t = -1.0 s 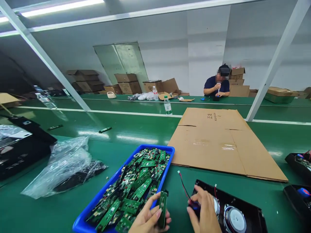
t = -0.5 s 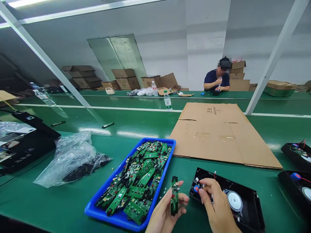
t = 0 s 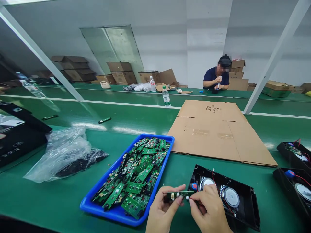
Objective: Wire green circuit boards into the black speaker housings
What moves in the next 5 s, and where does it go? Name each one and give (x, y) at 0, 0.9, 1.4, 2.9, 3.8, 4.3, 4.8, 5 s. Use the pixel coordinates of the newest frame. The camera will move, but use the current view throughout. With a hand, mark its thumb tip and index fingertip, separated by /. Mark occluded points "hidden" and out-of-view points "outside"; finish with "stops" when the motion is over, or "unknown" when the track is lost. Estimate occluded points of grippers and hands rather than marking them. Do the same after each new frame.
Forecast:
green circuit board: (178, 195) (185, 194) (185, 196) (204, 205) (215, 197) (217, 197) (217, 196) (213, 195)
black speaker housing: (224, 196) (224, 196) (224, 196) (224, 196) (224, 196) (224, 196) (224, 196) (220, 190)
left hand: (183, 194)/(176, 194) (182, 199)/(184, 187) (183, 206)/(186, 191) (211, 208)/(207, 199) (218, 201)/(219, 190) (215, 201)/(222, 196) (216, 199)/(220, 192) (214, 199)/(216, 190)
right hand: (194, 198)/(191, 206) (197, 196)/(195, 208) (197, 195)/(196, 208) (229, 183)/(229, 184) (224, 195)/(219, 202) (222, 196)/(216, 191) (227, 197)/(223, 189) (232, 209)/(228, 203)

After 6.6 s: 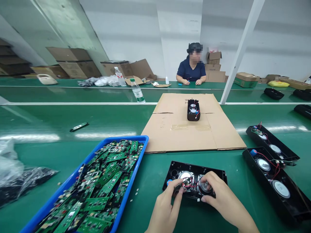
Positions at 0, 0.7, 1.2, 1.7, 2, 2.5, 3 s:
green circuit board: (184, 184) (187, 184) (189, 188) (188, 184) (189, 187) (190, 185) (193, 188)
left hand: (180, 189)/(185, 183) (184, 185)/(186, 180) (184, 191)/(189, 184) (185, 186)/(187, 182) (185, 185)/(190, 181) (186, 186)/(194, 182) (186, 190)/(196, 187)
right hand: (206, 198)/(200, 190) (199, 188)/(195, 182) (201, 191)/(198, 192) (196, 179)/(195, 178) (197, 182)/(192, 187) (196, 186)/(193, 191) (196, 186)/(192, 190)

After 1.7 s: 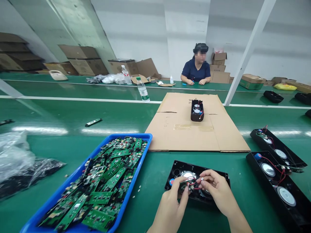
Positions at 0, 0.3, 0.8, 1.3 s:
left hand: (187, 187)/(190, 182) (187, 185)/(193, 181) (189, 187)/(197, 183) (188, 190)/(198, 188)
right hand: (199, 180)/(197, 179) (199, 183)/(195, 187) (198, 187)/(195, 192) (198, 188)/(194, 190)

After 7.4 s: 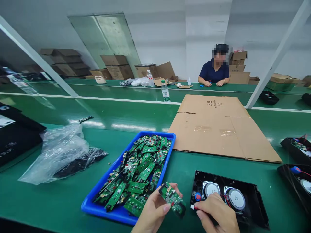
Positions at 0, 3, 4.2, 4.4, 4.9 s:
green circuit board: (173, 199) (207, 212) (217, 218) (216, 218) (212, 203)
left hand: (171, 201)/(174, 186) (213, 220)/(213, 201) (219, 220)/(235, 211) (215, 220)/(229, 212) (219, 211)/(218, 199)
right hand: (201, 208)/(195, 209) (231, 209)/(222, 211) (222, 208)/(217, 208) (222, 208)/(218, 212) (229, 199)/(228, 187)

